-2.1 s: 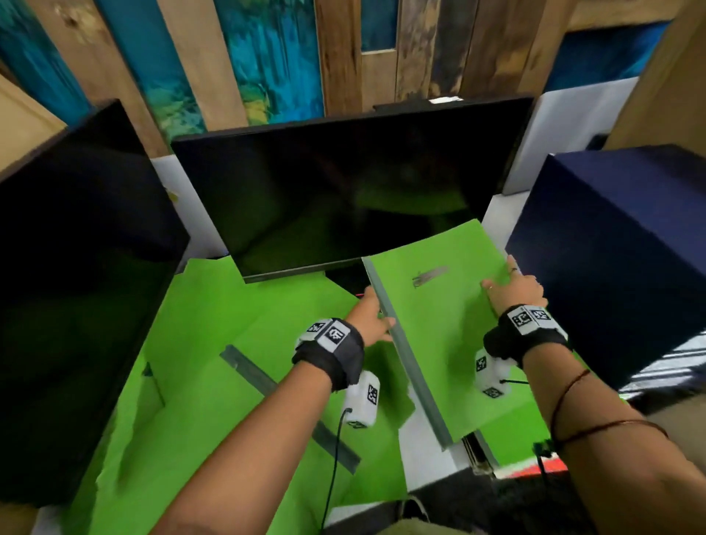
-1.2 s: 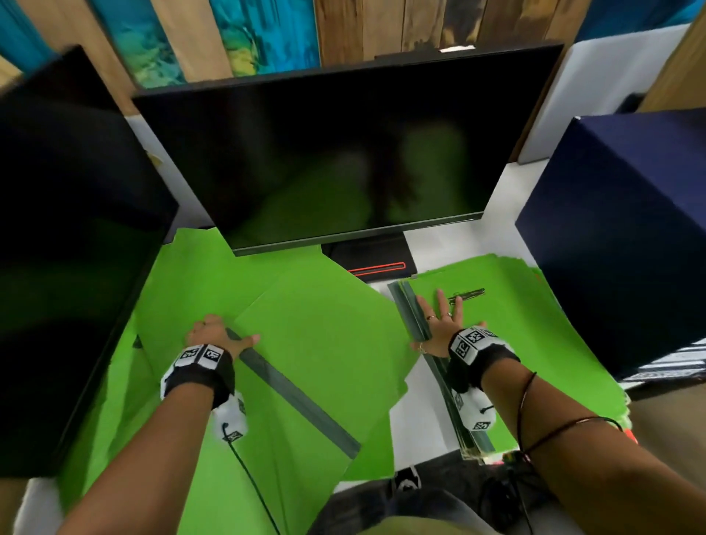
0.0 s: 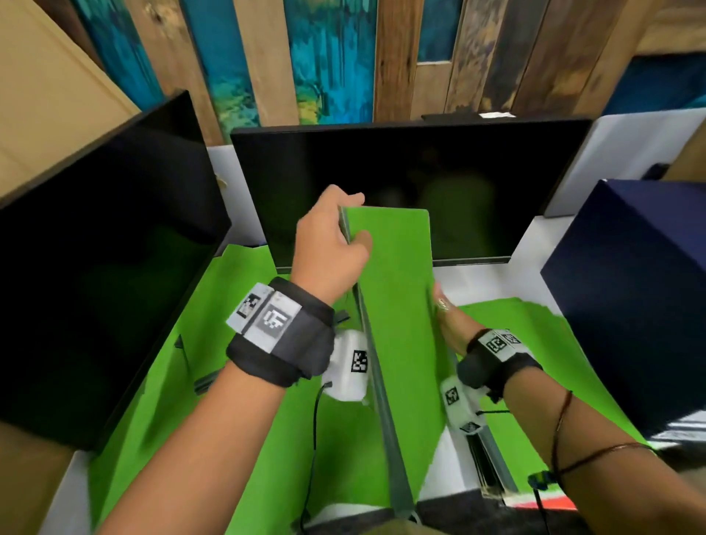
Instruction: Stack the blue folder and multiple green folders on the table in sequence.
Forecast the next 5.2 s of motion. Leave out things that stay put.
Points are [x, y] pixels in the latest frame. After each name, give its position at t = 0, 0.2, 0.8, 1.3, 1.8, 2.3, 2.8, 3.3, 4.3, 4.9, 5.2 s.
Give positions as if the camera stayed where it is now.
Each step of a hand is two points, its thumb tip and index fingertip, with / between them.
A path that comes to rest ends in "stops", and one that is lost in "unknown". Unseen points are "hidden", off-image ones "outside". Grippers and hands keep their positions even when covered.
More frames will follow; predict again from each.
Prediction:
plain green folder with grey spine: [397, 342] [367, 344] [476, 351] [533, 384] [534, 385] [534, 385] [534, 385] [534, 385] hidden hidden hidden
green folder with white I.T. label: [226, 292] [226, 292] [226, 292] [226, 292] [292, 301] [272, 293] [257, 321] [364, 270] [535, 378] [542, 380] [542, 380]
plain green folder with grey spine: hidden hidden hidden hidden hidden hidden [331, 435] [331, 435] [331, 435] [337, 388] [328, 394]
left hand: [363, 227]/[365, 207] [361, 216]/[349, 169] [429, 343]/[409, 316] [405, 342]/[405, 318] [338, 350]/[337, 317] [351, 291]/[340, 292] [356, 283]/[350, 247] [336, 194]/[328, 192] [411, 349]/[397, 311] [284, 353]/[254, 328] [288, 359]/[242, 339]
right hand: [426, 277]/[418, 293] [400, 281]/[381, 295] [509, 314]/[548, 324] [454, 350]/[465, 329] [355, 357]/[363, 351] [343, 345]/[359, 326] [347, 308]/[370, 276] [432, 280]/[447, 277] [442, 362]/[472, 326] [448, 364]/[478, 320] [361, 381]/[366, 346]

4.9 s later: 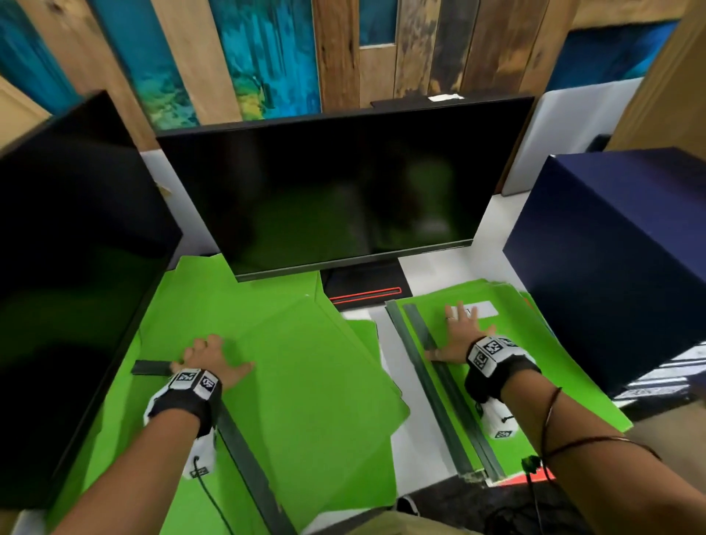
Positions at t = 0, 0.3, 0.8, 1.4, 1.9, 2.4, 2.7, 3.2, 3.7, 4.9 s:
plain green folder with grey spine: [309, 397] [297, 408] [288, 399] [296, 356] [279, 362] [307, 304] [426, 334] [507, 364] [458, 345] [458, 345]
plain green folder with grey spine: [204, 314] [204, 314] [204, 314] [204, 314] [204, 314] [204, 314] [204, 314] [204, 314] [251, 339] [299, 422]
left hand: [253, 365]/[219, 343] [258, 371]/[206, 356] [271, 332]/[243, 320] [287, 286]/[237, 283] [355, 276]/[350, 209] [303, 243]/[274, 247] [383, 326]/[366, 296] [384, 352]/[390, 330] [283, 394]/[235, 355] [271, 408]/[200, 363]
right hand: [422, 354]/[447, 307] [336, 384]/[339, 346] [324, 319]/[360, 323] [365, 270]/[398, 279] [355, 270]/[321, 277] [411, 221]/[420, 256] [467, 265]/[486, 269] [441, 360]/[463, 322] [312, 359]/[329, 369] [245, 363]/[253, 327]

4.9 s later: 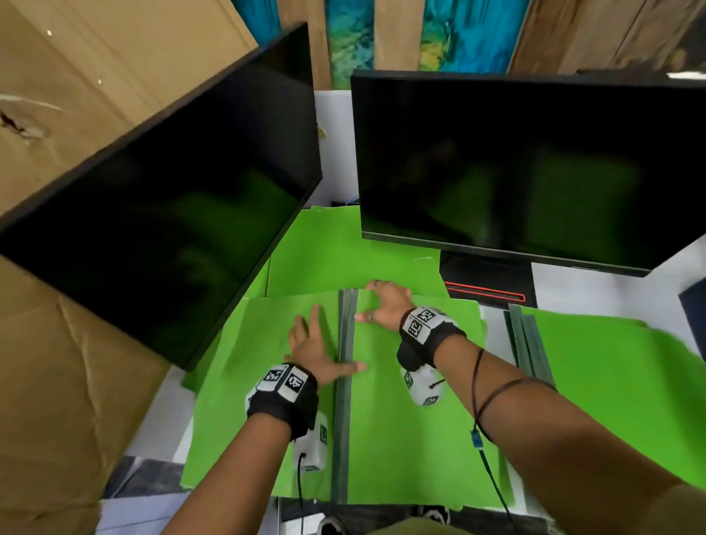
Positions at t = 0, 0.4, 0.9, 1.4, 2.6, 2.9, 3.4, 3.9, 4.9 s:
plain green folder with grey spine: [392, 392] [397, 380] [449, 370] [546, 414] [655, 445] [655, 445] [655, 445] [655, 445] hidden
green folder with bold black scribble: [342, 254] [342, 254] [342, 254] [342, 254] [363, 279] [365, 288] [396, 342] [528, 255] [655, 438]
left hand: [366, 367]/[315, 301] [406, 282]/[404, 251] [402, 233]/[406, 205] [466, 329]/[455, 307] [380, 368]/[378, 295] [382, 372]/[387, 294] [435, 303]/[428, 270] [492, 202]/[440, 196] [480, 332]/[482, 295]
right hand: [352, 316]/[365, 285] [392, 242]/[402, 224] [495, 265]/[511, 264] [595, 353]/[628, 316] [406, 353]/[420, 348] [420, 344]/[422, 334] [436, 315]/[459, 304] [493, 259]/[511, 266] [560, 357]/[601, 341]

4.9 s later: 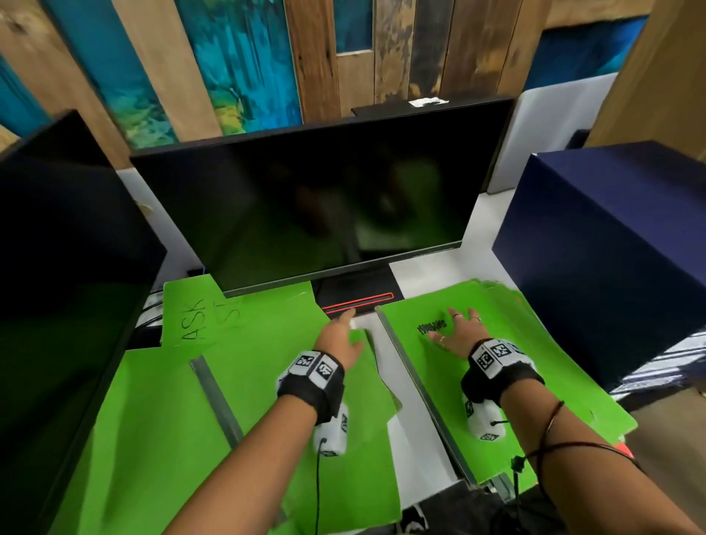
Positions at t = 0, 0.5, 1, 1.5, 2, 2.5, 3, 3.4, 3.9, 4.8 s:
plain green folder with grey spine: [298, 408] [294, 404] [292, 417] [298, 390] [286, 365] [389, 323] [500, 373] [497, 368] stops
glossy green folder with grey spine: hidden hidden hidden outside outside outside outside [286, 422] [274, 413] [266, 421]
left hand: [360, 342]/[352, 308] [190, 376]/[163, 367] [192, 406]/[183, 394] [202, 335]/[202, 306] [235, 252]/[250, 230] [332, 295]/[321, 271] [406, 346]/[390, 331] [266, 368]/[236, 328] [250, 383]/[241, 354] [309, 323]/[322, 300]
right hand: [427, 334]/[451, 307] [326, 364]/[354, 336] [324, 341]/[335, 343] [328, 302]/[346, 304] [288, 322]/[281, 339] [413, 262]/[454, 252] [434, 333]/[466, 306] [377, 341]/[393, 308] [306, 386]/[306, 341] [308, 336]/[337, 284]

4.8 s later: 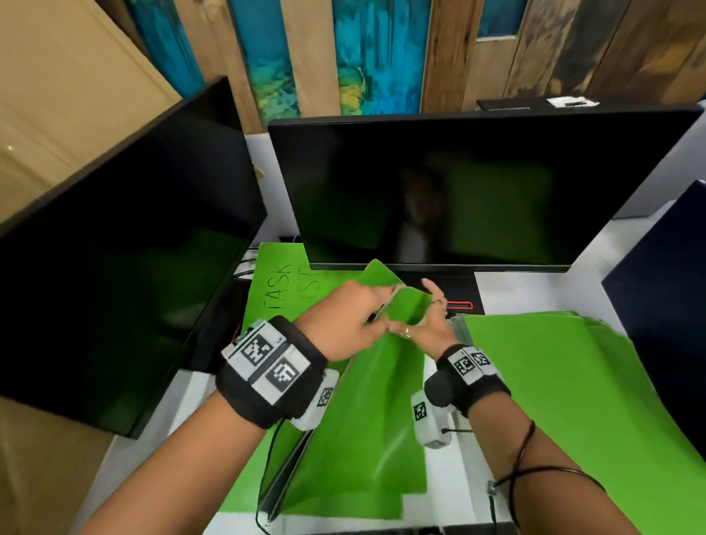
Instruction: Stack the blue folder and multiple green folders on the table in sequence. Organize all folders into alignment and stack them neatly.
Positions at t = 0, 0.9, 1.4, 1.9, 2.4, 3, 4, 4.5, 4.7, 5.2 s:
glossy green folder with grey spine: [353, 403] [498, 366] [587, 425] [587, 406] [587, 406] [587, 406] [587, 406] [587, 406] [587, 406] hidden
green TASK LIST folder: [298, 298] [298, 298] [298, 298] [317, 310] [323, 314] [320, 373] [460, 364] [486, 336] [519, 351] [580, 429]
left hand: [396, 316]/[412, 296] [440, 346]/[420, 306] [446, 372]/[432, 338] [286, 368]/[228, 349] [276, 308]/[235, 297] [333, 265]/[320, 249] [462, 318]/[499, 303] [456, 253]/[471, 176] [461, 258]/[441, 243] [510, 353]/[451, 346]
right hand: [383, 325]/[420, 281] [550, 320]/[581, 326] [511, 397]/[542, 356] [383, 348]/[404, 329] [356, 348]/[381, 338] [372, 341]/[366, 342] [487, 274]/[466, 266] [552, 255]/[559, 264] [575, 263]/[582, 292] [577, 360]/[625, 370]

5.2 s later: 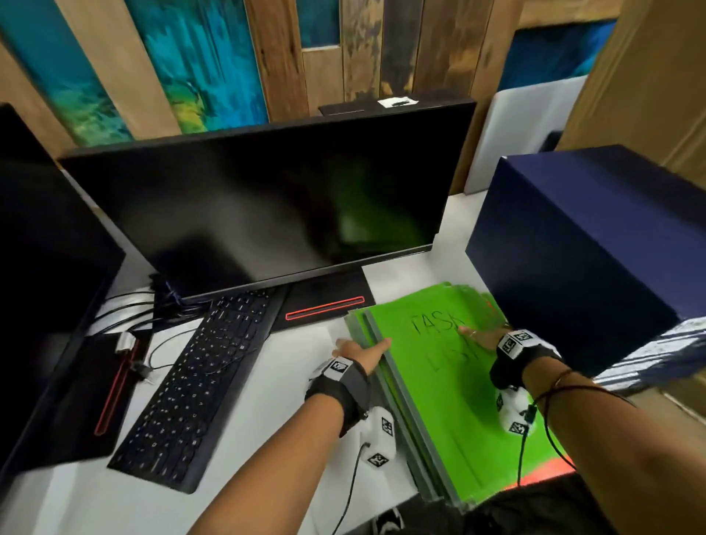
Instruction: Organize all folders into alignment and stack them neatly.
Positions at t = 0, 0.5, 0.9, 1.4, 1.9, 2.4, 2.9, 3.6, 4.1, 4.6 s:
green TASK LIST folder: [458, 386] [454, 379] [452, 386] [447, 389] [454, 398] [459, 303] [446, 321] [432, 319] [435, 320] [443, 356]
stack of green, orange and blue folders: [452, 403] [447, 399] [444, 404] [438, 403] [444, 410] [446, 293] [442, 295] [430, 299] [430, 302] [430, 361]
left hand: [395, 336]/[348, 344] [396, 323]/[357, 342] [394, 332]/[352, 342] [398, 332]/[376, 333] [408, 333]/[375, 341] [421, 263]/[369, 253] [357, 207]/[362, 196] [345, 214]/[350, 201] [398, 317]/[355, 253] [405, 339]/[350, 313]
right hand: [453, 325]/[492, 321] [457, 295]/[495, 328] [468, 298]/[499, 334] [491, 304]/[504, 343] [501, 326]/[514, 344] [535, 249]/[527, 283] [567, 241]/[504, 250] [518, 222]/[516, 216] [504, 252]/[502, 257] [475, 313]/[500, 323]

